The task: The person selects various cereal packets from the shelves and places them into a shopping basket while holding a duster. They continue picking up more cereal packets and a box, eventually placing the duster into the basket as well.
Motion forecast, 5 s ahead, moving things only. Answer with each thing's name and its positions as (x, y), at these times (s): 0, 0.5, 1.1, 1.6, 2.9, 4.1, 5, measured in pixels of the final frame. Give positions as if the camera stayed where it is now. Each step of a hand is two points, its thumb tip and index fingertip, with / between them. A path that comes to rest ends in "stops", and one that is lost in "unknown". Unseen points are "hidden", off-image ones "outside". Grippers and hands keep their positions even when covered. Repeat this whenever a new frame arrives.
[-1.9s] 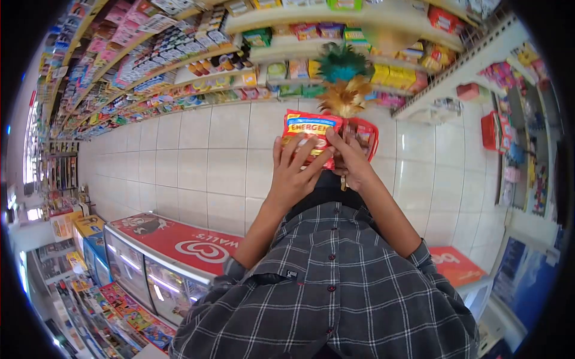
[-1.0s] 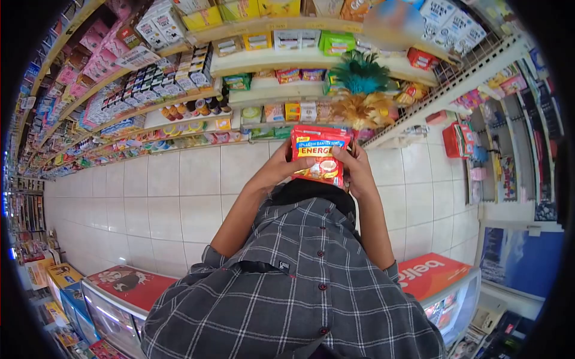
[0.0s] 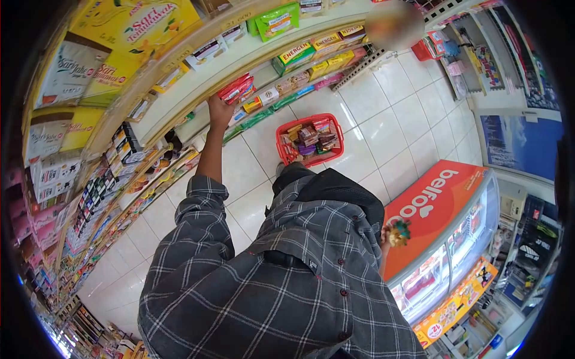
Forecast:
green and gold feather duster: (396, 234) (393, 223) (388, 223) (395, 206) (358, 182) (359, 128) (288, 238)
stack of brown Energen sachets: hidden hidden hidden hidden (324, 136) (334, 210) (260, 210)
left hand: (239, 99)/(229, 84) (240, 102)/(224, 87) (245, 97)/(240, 73) (257, 110)/(244, 89) (334, 144)/(330, 133) (349, 248)/(293, 187) (262, 243)/(248, 217)
right hand: (392, 228)/(383, 227) (385, 220)/(377, 219) (377, 220)/(371, 221) (381, 217)/(374, 218) (357, 195)/(367, 191) (350, 201)/(347, 180) (339, 238)/(336, 232)

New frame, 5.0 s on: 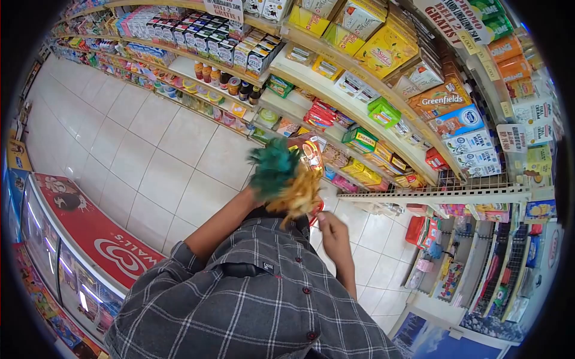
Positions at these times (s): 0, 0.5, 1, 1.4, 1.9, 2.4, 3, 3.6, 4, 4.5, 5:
green and gold feather duster: (292, 188) (332, 166) (355, 156) (374, 170) (370, 156) (358, 170) (303, 186) (351, 168) (296, 174) (306, 158) (297, 135)
stack of brown Energen sachets: (307, 154) (290, 164) (303, 167) (323, 188) (304, 160) (302, 162) (312, 157) (305, 173) (312, 168) (274, 177) (252, 169)
left hand: (284, 169)/(288, 153) (286, 163)/(287, 148) (300, 188)/(294, 142) (315, 220)/(346, 178) (271, 143)/(295, 146) (276, 151)/(290, 143) (275, 160)/(287, 152) (282, 151)/(297, 154) (282, 163)/(294, 161) (251, 162)/(261, 165) (237, 169)/(245, 167)
right hand: (323, 215)/(317, 217) (347, 199)/(341, 202) (357, 189)/(344, 195) (350, 182)/(335, 172) (344, 189)/(337, 194) (363, 202)/(360, 202) (337, 212)/(335, 209) (357, 202)/(351, 205) (293, 205)/(324, 185) (282, 190)/(303, 173) (298, 180)/(304, 183)

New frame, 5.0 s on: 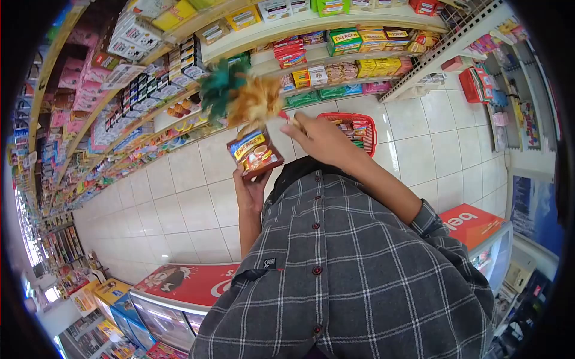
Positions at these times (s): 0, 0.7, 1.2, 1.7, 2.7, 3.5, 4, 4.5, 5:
green and gold feather duster: (249, 99) (284, 119) (296, 86) (324, 74) (280, 170) (301, 184) (299, 178) stops
stack of brown Energen sachets: (254, 153) (262, 150) (279, 142) (279, 148) (297, 171) (329, 62) (313, 58) (311, 52) (305, 53)
left hand: (239, 165)/(250, 154) (245, 159)/(257, 152) (268, 145)/(265, 133) (287, 154)/(279, 136) (302, 182)/(296, 169) (319, 187)/(310, 184) (317, 182)/(310, 182) stops
right hand: (284, 134)/(299, 129) (326, 127)/(331, 133) (309, 126)/(306, 126) (330, 104)/(327, 105) (304, 174)/(301, 158) (339, 72)/(328, 49) (322, 62)/(314, 43) (316, 54)/(314, 36) (312, 56)/(301, 37)

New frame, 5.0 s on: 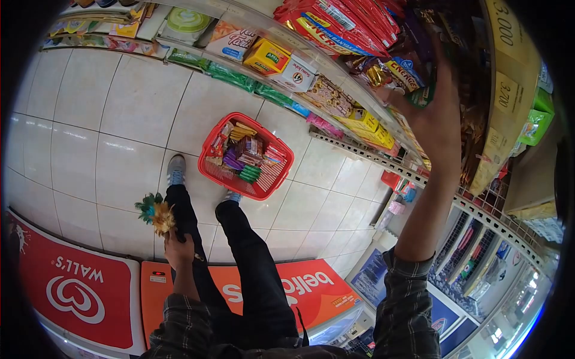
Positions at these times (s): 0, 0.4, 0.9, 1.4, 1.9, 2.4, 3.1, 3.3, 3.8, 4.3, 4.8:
green and gold feather duster: (161, 216) (160, 216) (161, 218) (162, 219) (162, 224) (169, 239) (259, 301) outside (435, 310) hidden hidden
stack of brown Energen sachets: (393, 70) (384, 68) (376, 72) hidden hidden hidden (395, 66) stops
stack of brown Energen sachets: (250, 150) (250, 150) (250, 150) (250, 150) (250, 150) (250, 148) (270, 310) (285, 340) outside outside hidden
left hand: (185, 237)/(176, 231) (184, 236)/(174, 230) (183, 238)/(174, 232) (182, 238)/(174, 232) (185, 244)/(178, 238) (190, 255)/(187, 250) (263, 341)/(267, 302) outside/(297, 354) outside unknown
right hand: (385, 86)/(424, 38) (368, 85)/(409, 35) (383, 88)/(411, 43) (385, 78)/(412, 60) (247, 177)/(254, 155) (249, 159)/(252, 139) (323, 358)/(318, 316) (378, 331)/(344, 304) (417, 320)/(403, 330) outside outside

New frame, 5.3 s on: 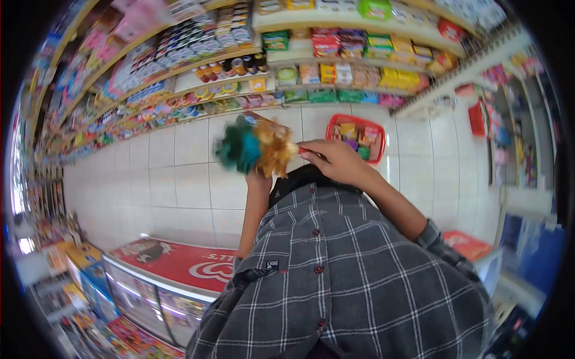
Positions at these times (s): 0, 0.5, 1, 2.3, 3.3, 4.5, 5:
green and gold feather duster: (265, 148) (267, 155) (317, 124) (304, 99) (357, 79) (371, 159) (352, 176)
stack of brown Energen sachets: (259, 124) (265, 137) (273, 154) (272, 145) (310, 113) (360, 76) (342, 54)
left hand: (238, 153)/(249, 141) (234, 160)/(255, 148) (245, 153)/(266, 148) (279, 172)/(250, 140) (295, 123)/(276, 107) (353, 77)/(344, 74) (334, 60)/(324, 46)
right hand: (312, 150)/(306, 141) (308, 165)/(302, 157) (339, 153)/(333, 147) (333, 129)/(330, 128) (355, 104)/(344, 115) (372, 173)/(376, 173) (347, 188)/(355, 189)

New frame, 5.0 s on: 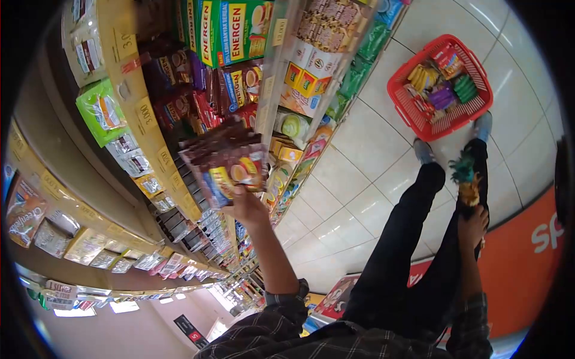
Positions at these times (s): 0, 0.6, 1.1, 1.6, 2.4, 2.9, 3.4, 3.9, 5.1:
green and gold feather duster: (467, 186) (465, 187) (467, 186) (469, 186) (495, 195) (500, 160) outside (131, 323) (160, 300)
stack of brown Energen sachets: (226, 164) (190, 95) (183, 87) (190, 89) (190, 89) (190, 89) hidden hidden hidden
stack of red Energen sachets: (448, 63) (448, 63) (448, 63) (448, 63) (450, 62) (448, 117) (342, 301) (226, 315) (235, 286)
left hand: (238, 185)/(216, 175) (192, 102)/(180, 99) (187, 98)/(181, 99) (240, 118)/(214, 132) (452, 68)/(436, 50) (445, 125)/(426, 110) (259, 340)/(262, 282) (197, 340)/(210, 303) (224, 317)/(227, 287)
right hand: (466, 216)/(479, 208) (467, 213)/(478, 207) (469, 212)/(479, 207) (472, 211)/(481, 206) (492, 217)/(499, 217) (492, 185)/(500, 184) outside/(306, 334) (218, 354)/(202, 328) (180, 335)/(183, 322)

